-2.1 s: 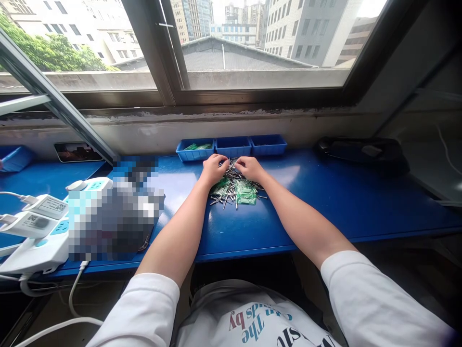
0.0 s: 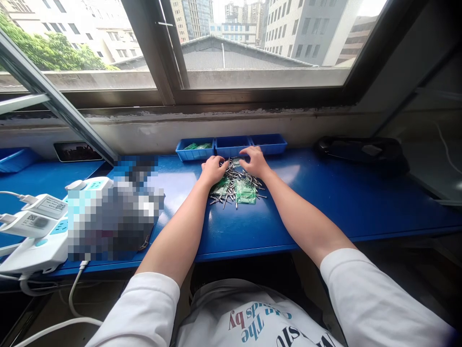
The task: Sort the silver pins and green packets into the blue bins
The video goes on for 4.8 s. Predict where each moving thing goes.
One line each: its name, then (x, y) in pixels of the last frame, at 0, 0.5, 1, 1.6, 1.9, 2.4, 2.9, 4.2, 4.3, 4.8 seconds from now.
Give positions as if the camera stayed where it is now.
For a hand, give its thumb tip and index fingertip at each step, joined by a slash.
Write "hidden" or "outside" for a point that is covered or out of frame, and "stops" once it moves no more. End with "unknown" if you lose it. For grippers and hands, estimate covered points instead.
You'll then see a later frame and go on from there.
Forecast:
silver pin: hidden hidden (231, 166) (232, 161) (232, 161) (236, 154) (247, 141) hidden hidden hidden
right hand: (240, 161)/(238, 155) (232, 174)/(231, 174) (233, 168)/(231, 170) (233, 161)/(236, 162) (234, 164)/(235, 161) (240, 157)/(238, 154) (244, 161)/(245, 144) (235, 176)/(235, 174) (235, 176)/(235, 174) (235, 170)/(237, 172)

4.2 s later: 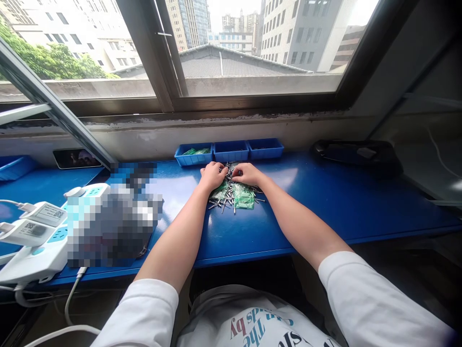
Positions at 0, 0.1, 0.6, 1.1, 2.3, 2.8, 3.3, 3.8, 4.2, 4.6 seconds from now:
silver pin: hidden hidden (234, 171) (234, 167) (233, 157) (239, 148) hidden hidden hidden hidden
right hand: (233, 180)/(233, 179) (234, 180)/(234, 179) (233, 175)/(236, 176) (234, 167)/(237, 173) (236, 160)/(234, 158) (239, 162)/(240, 149) (235, 161)/(238, 148) (231, 179)/(232, 178) stops

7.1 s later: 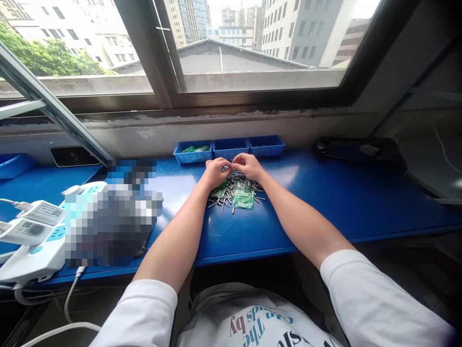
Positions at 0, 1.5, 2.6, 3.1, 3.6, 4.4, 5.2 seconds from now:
silver pin: (231, 166) (238, 153) (250, 145) hidden hidden hidden hidden
silver pin: hidden hidden hidden hidden (236, 169) (231, 164) (235, 157)
left hand: (233, 169)/(233, 168) (227, 162)/(226, 160) (225, 166)/(223, 165) (225, 166)/(223, 166) (225, 167)/(223, 166) (232, 168)/(233, 167) (227, 161)/(227, 168)
right hand: (230, 167)/(233, 163) (239, 155)/(239, 154) (248, 158)/(249, 149) (230, 180)/(233, 179) (235, 172)/(239, 174) (229, 164)/(235, 163) (237, 159)/(236, 159)

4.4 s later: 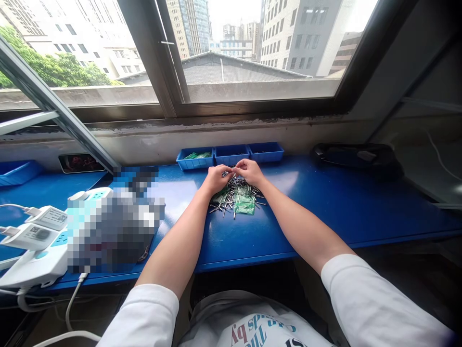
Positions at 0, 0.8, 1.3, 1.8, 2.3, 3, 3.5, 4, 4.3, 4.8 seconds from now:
silver pin: (232, 170) (237, 163) (261, 147) hidden hidden hidden hidden hidden hidden hidden
silver pin: hidden hidden hidden hidden hidden (232, 169) (233, 168) (232, 167) (238, 161) (264, 145)
left hand: (233, 173)/(234, 173) (229, 167)/(229, 174) (223, 168)/(223, 171) (225, 171)/(224, 173) (226, 172)/(224, 173) (230, 171)/(231, 168) (230, 170)/(231, 171) (228, 168)/(230, 172) (225, 166)/(224, 165) (226, 171)/(223, 171)
right hand: (231, 169)/(236, 169) (238, 165)/(237, 165) (256, 162)/(260, 149) (254, 167)/(258, 150) (234, 179)/(238, 180) (231, 170)/(235, 173) (233, 167)/(236, 169) (234, 169)/(235, 166) (241, 163)/(239, 160) (255, 163)/(263, 146)

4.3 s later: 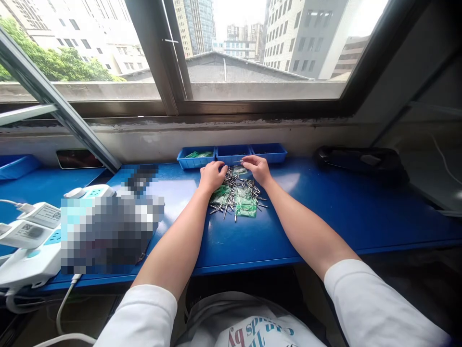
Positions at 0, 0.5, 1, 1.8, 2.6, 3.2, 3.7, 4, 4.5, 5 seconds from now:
silver pin: (240, 161) (267, 145) hidden hidden hidden hidden hidden hidden hidden hidden
silver pin: hidden hidden hidden (244, 176) (237, 171) (236, 169) (244, 158) (259, 146) hidden hidden
left hand: (226, 166)/(226, 165) (227, 172)/(225, 171) (227, 173)/(225, 173) (227, 173)/(225, 173) (236, 173)/(239, 174) (234, 172)/(236, 171) (226, 168)/(226, 165) (223, 171)/(222, 169) (225, 173)/(223, 171) (227, 173)/(225, 172)
right hand: (243, 163)/(241, 160) (257, 163)/(265, 147) (248, 169)/(246, 170) (245, 179)/(245, 180) (238, 171)/(240, 177) (239, 170)/(239, 171) (249, 162)/(246, 160) (258, 161)/(259, 150) (255, 166)/(258, 153) (246, 179)/(247, 180)

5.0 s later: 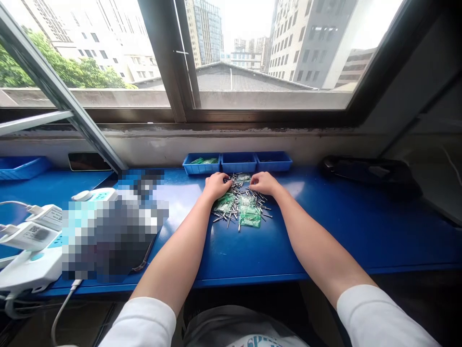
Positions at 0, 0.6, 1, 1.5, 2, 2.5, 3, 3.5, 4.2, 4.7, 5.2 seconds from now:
silver pin: hidden (248, 184) (242, 177) (239, 176) (240, 176) (254, 157) hidden hidden hidden hidden hidden
left hand: (231, 181)/(229, 179) (231, 181)/(230, 180) (240, 181)/(242, 177) (236, 179)/(238, 180) (239, 178)/(239, 179) (228, 176)/(227, 175) (231, 177)/(229, 177) (235, 182)/(231, 179) (236, 183)/(232, 179) (241, 182)/(242, 177) (239, 178)/(240, 181)
right hand: (250, 187)/(251, 188) (248, 189)/(250, 190) (244, 178)/(245, 180) (241, 180)/(242, 180) (243, 178)/(243, 177) (248, 177)/(251, 159) (248, 178)/(247, 178) (241, 190)/(244, 190) (243, 188)/(245, 189) (240, 179)/(244, 179) (241, 181)/(243, 179)

